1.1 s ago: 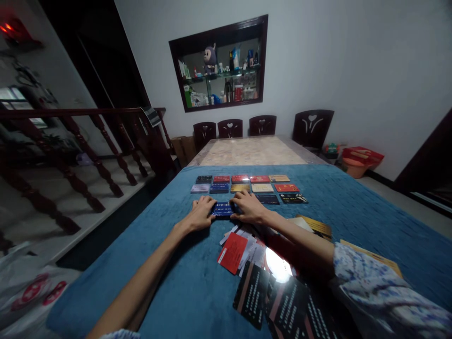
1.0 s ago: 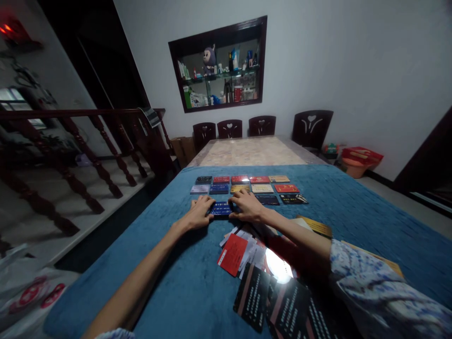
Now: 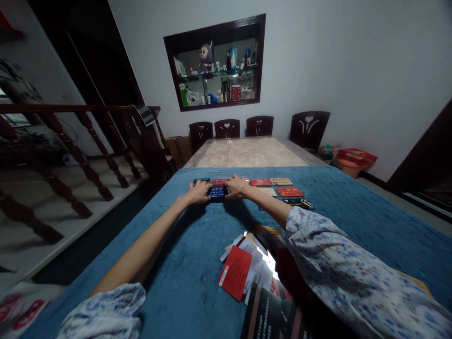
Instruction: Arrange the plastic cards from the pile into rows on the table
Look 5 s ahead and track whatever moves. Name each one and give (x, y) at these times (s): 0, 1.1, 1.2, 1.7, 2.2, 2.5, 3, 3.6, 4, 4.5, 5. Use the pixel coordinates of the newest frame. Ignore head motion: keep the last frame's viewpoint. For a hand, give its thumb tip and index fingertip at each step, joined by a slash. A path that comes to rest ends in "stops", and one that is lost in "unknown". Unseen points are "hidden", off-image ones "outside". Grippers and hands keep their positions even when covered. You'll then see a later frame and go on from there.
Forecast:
red plastic card: (235, 272) (235, 272) (235, 272) (235, 272) (235, 272) (235, 272) (235, 272) (232, 250) (231, 245) (236, 233) (238, 222)
right hand: (226, 197)/(225, 190) (227, 195)/(225, 191) (227, 195)/(225, 191) (228, 195)/(226, 188) (239, 205)/(234, 205) (242, 218)/(238, 220) (242, 235)/(239, 234) (242, 247)/(229, 242) (240, 239)/(231, 236) (242, 226)/(239, 227) (245, 223)/(241, 223)

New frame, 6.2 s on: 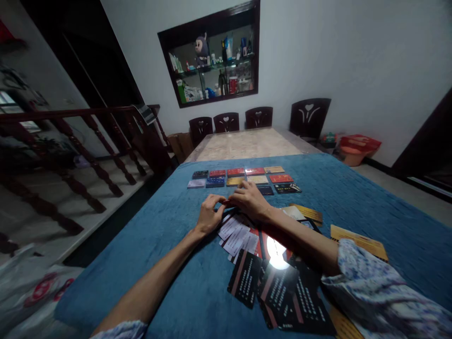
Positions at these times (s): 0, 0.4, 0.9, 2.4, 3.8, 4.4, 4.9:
red plastic card: (227, 202) (228, 203) (228, 201) (231, 192) (254, 168) stops
left hand: (225, 204)/(227, 203) (219, 206)/(224, 201) (218, 209)/(222, 197) (225, 203)/(227, 189) (247, 174)/(248, 171) (249, 174)/(249, 172) (247, 175)/(248, 174)
right hand: (228, 202)/(228, 201) (236, 198)/(233, 197) (240, 204)/(231, 194) (242, 199)/(235, 187) (262, 174)/(259, 170) stops

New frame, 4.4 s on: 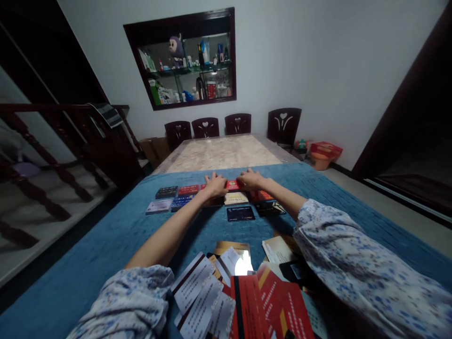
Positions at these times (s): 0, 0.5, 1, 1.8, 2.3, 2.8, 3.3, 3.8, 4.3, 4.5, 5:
glossy black plastic card: (278, 249) (278, 249) (278, 249) (278, 249) (278, 249) (278, 249) (278, 249) (278, 246) (270, 242) stops
left hand: (226, 190)/(227, 187) (224, 192)/(226, 190) (224, 192)/(226, 191) (223, 189)/(229, 187) (232, 195)/(237, 191) (244, 213)/(256, 208) (250, 248)/(281, 255) (254, 247)/(275, 250) (247, 242)/(259, 238) (249, 240)/(257, 238) (248, 237)/(265, 237)
right hand: (241, 190)/(238, 184) (242, 191)/(238, 186) (245, 189)/(241, 187) (245, 188)/(241, 186) (252, 190)/(246, 186) (273, 205)/(265, 204) (284, 226)/(276, 224) (277, 232)/(269, 226) (274, 239)/(270, 235) (270, 247)/(269, 238) (269, 245)/(267, 238)

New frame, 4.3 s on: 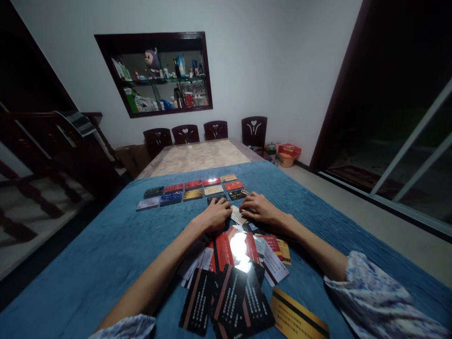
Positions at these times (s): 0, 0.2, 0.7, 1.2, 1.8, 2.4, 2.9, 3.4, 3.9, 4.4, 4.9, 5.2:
glossy black plastic card: (238, 216) (236, 214) (237, 214) (237, 209) (235, 203) (235, 205) (236, 203) (237, 203) (237, 200) (235, 193) (237, 189) (239, 191)
left hand: (223, 219)/(232, 217) (225, 218)/(230, 216) (224, 216)/(236, 214) (224, 206)/(230, 208) (224, 206)/(230, 202) (223, 210)/(230, 202) (221, 209)/(228, 201) (226, 213)/(231, 200) (228, 211)/(231, 197) (226, 202)/(229, 190) (230, 197)/(231, 189) (232, 199)/(232, 193)
right hand: (241, 214)/(239, 213) (238, 220)/(238, 215) (237, 218)/(237, 215) (242, 208)/(238, 209) (245, 206)/(237, 198) (246, 209)/(235, 198) (243, 211)/(235, 196) (244, 209)/(236, 194) (246, 207)/(238, 192) (244, 198)/(237, 187) (246, 193)/(239, 185) (247, 196)/(241, 189)

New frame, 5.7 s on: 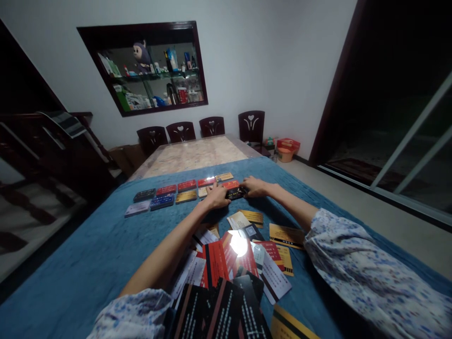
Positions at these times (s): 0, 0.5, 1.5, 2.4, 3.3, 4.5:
gold plastic card: (252, 218) (252, 218) (252, 216) (253, 208) (253, 201) (247, 202)
left hand: (229, 202)/(229, 196) (228, 201)/(230, 196) (236, 212)/(244, 214) (240, 209)/(245, 212) (238, 204)/(246, 203) (234, 206)/(242, 196)
right hand: (245, 197)/(237, 190) (246, 196)/(240, 193) (256, 226)/(254, 216) (262, 213)/(257, 211) (262, 197)/(262, 202) (261, 204)/(254, 198)

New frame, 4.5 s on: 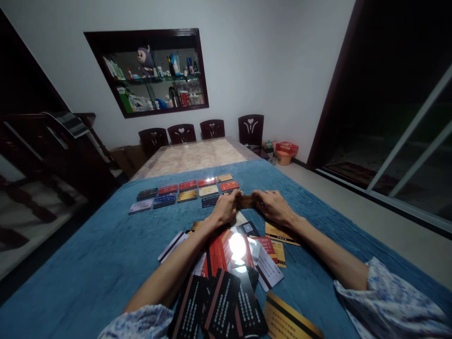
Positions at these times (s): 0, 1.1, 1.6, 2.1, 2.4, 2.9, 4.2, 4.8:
gold plastic card: (246, 202) (245, 200) (242, 202) (232, 205) (219, 204) (198, 201) (188, 197) (188, 197)
left hand: (233, 205)/(241, 196) (234, 209)/(238, 197) (232, 210)/(235, 199) (223, 212)/(225, 204) (210, 213)/(213, 204) (189, 211)/(194, 201) (178, 204)/(182, 203) (178, 205)/(186, 198)
right hand: (258, 203)/(252, 197) (254, 206)/(249, 193) (251, 208)/(246, 196) (241, 211)/(236, 199) (228, 211)/(224, 200) (208, 207)/(207, 201) (198, 201)/(197, 198) (197, 201)/(195, 196)

